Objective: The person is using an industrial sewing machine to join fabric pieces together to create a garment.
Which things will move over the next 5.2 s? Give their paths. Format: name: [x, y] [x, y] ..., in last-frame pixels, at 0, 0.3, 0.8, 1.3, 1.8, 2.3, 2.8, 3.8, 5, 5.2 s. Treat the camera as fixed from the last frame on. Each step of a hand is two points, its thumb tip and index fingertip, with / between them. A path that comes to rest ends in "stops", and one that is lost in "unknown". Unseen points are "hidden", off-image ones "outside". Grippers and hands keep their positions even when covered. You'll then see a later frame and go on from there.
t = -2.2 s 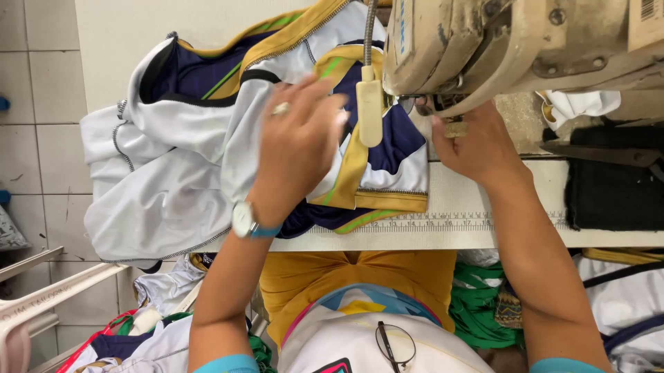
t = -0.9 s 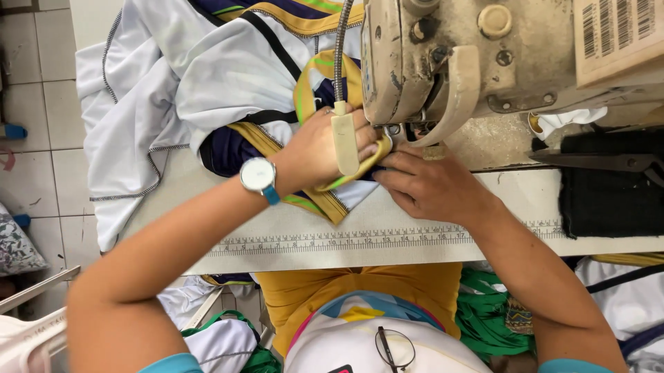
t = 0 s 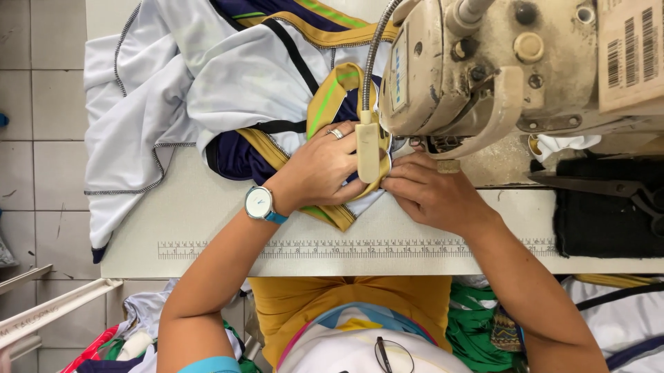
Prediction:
white and navy jersey with yellow trim: [239, 104] [237, 106] [230, 112] [229, 109] [223, 165] [230, 162] [234, 165] [233, 165] [228, 183] [234, 179]
left hand: [379, 177]/[373, 164] [375, 170]/[374, 157] [342, 178]/[336, 171] [298, 108]/[298, 101] [334, 328]/[330, 319] [366, 270]/[366, 234] [364, 287]/[369, 272] [361, 292]/[365, 280] [389, 325]/[382, 337] [350, 293]/[364, 306]
right hand: [391, 187]/[387, 190] [387, 189]/[384, 186] [398, 184]/[402, 176] [386, 230]/[413, 227] [365, 268]/[356, 245] [375, 280]/[375, 248] [402, 289]/[392, 284] [392, 279]/[384, 277] [395, 287]/[390, 278] [391, 288]/[380, 278]

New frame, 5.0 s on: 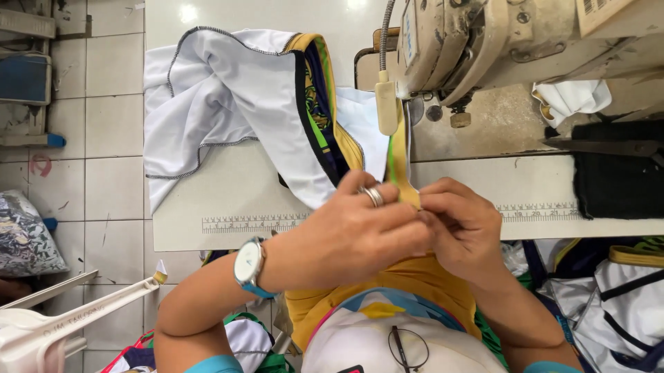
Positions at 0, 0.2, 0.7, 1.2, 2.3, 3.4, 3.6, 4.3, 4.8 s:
white and navy jersey with yellow trim: [278, 119] [281, 119] [281, 117] [280, 114] [280, 105] [284, 97] [280, 99] [268, 93] [264, 80]
left hand: [417, 224]/[411, 238] [381, 215]/[394, 221] [393, 215]/[404, 205] [371, 247]/[366, 245] [379, 166]/[374, 125] [411, 197]/[406, 178] [402, 209]/[405, 182] [394, 181]/[401, 155] [393, 148]/[395, 129]
right hand: [420, 211]/[415, 210] [416, 215]/[407, 210] [398, 233]/[395, 221] [405, 223]/[381, 211] [398, 202]/[396, 204] [410, 205]/[402, 205] [408, 206]/[398, 205] [402, 181]/[394, 180] [401, 148]/[397, 148]

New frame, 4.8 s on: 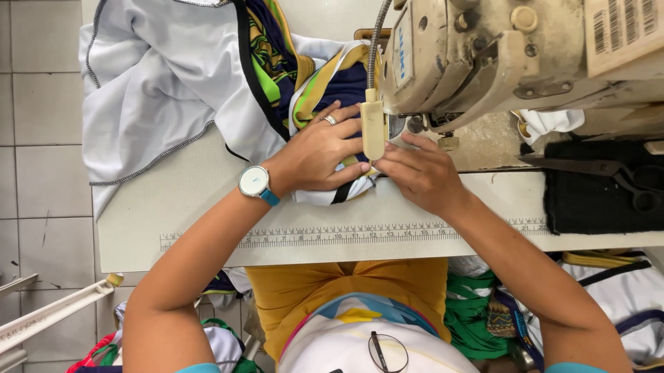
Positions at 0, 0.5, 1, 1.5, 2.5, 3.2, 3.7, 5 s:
white and navy jersey with yellow trim: [228, 88] [212, 87] [218, 117] [208, 122] [214, 118] [230, 128] [242, 129] [245, 126]
left hand: [373, 169]/[375, 147] [323, 119]/[294, 97] [302, 188]/[294, 174] [306, 174]/[309, 179] [309, 191]/[309, 194] [361, 216]/[356, 213] [378, 188]/[381, 178] [393, 216]/[388, 196]
right hand: [380, 166]/[376, 166] [382, 151]/[377, 148] [383, 151]/[381, 144] [337, 182]/[333, 174] [333, 188]/[338, 186] [370, 210]/[366, 209] [389, 223]/[386, 224] [395, 233]/[388, 233]

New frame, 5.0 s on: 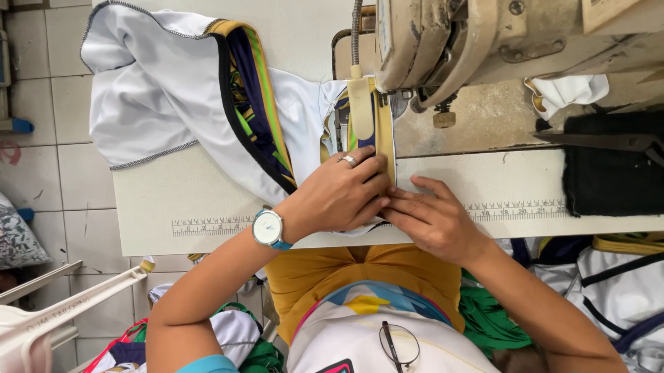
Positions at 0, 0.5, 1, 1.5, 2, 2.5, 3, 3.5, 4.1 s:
white and navy jersey with yellow trim: [239, 114] [229, 107] [221, 97] [215, 89] [234, 152] [239, 142] [238, 142] [232, 140] [232, 133]
left hand: [390, 200]/[386, 180] [381, 190]/[381, 164] [379, 155]/[377, 135] [365, 125]/[365, 101] [397, 185]/[393, 174] [368, 138]/[373, 138] [382, 150]/[388, 146] [384, 152]/[390, 138] [369, 141]/[382, 127]
right hand: [391, 217]/[385, 218] [383, 194]/[377, 195] [384, 158]/[379, 159] [384, 134]/[374, 131] [378, 173]/[385, 161] [395, 170]/[386, 164] [391, 176]/[389, 174] [384, 173]/[388, 173] [383, 173]/[379, 163]

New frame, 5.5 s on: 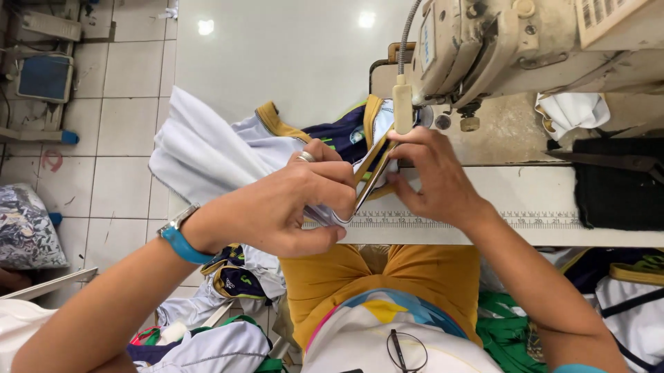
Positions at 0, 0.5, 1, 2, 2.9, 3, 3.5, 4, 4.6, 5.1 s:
white and navy jersey with yellow trim: [265, 150] [279, 137] [296, 157] [301, 151] [289, 139] [290, 137] [285, 129] [289, 135] [301, 161] [305, 161]
left hand: [342, 231]/[332, 229] [358, 182]/[338, 183] [402, 164]/[395, 148] [413, 181]/[411, 176] [408, 174]/[411, 151] [407, 167]/[412, 144] [371, 152]/[373, 118] [364, 157]/[361, 162] [402, 152]/[393, 107] [390, 177]/[397, 160]
right hand: [391, 172]/[391, 154] [394, 178]/[390, 177] [406, 210]/[401, 209] [413, 207]/[404, 209] [411, 180]/[405, 182] [411, 174]/[404, 175] [410, 161]/[405, 162] [412, 163]/[407, 159] [415, 211]/[417, 215] [411, 210]/[411, 211]

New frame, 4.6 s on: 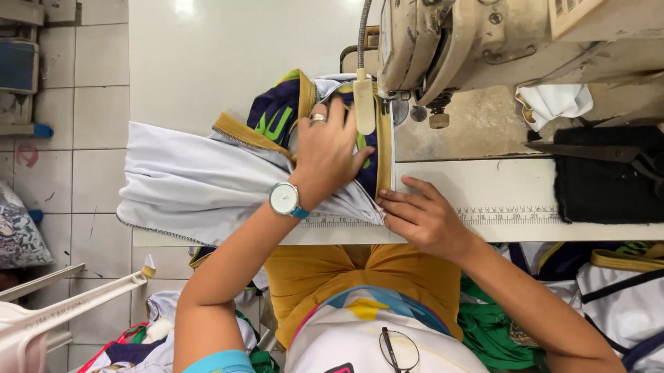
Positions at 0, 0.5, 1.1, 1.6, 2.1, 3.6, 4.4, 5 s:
white and navy jersey with yellow trim: [259, 166] [264, 165] [270, 164] [264, 161] [259, 163] [266, 148] [268, 141] [264, 148]
left hand: [370, 152]/[356, 104] [359, 178]/[364, 161] [381, 166]/[380, 163] [385, 194]/[383, 173] [379, 195]/[386, 164] [378, 144]/[380, 139] [373, 158]/[380, 159] [384, 172]/[391, 159]
right hand: [381, 216]/[384, 220] [377, 216]/[377, 215] [383, 209]/[379, 212] [381, 217]/[378, 214] [375, 211]/[371, 206] [379, 182]/[376, 179] [379, 182]/[372, 182] [386, 184]/[383, 181]

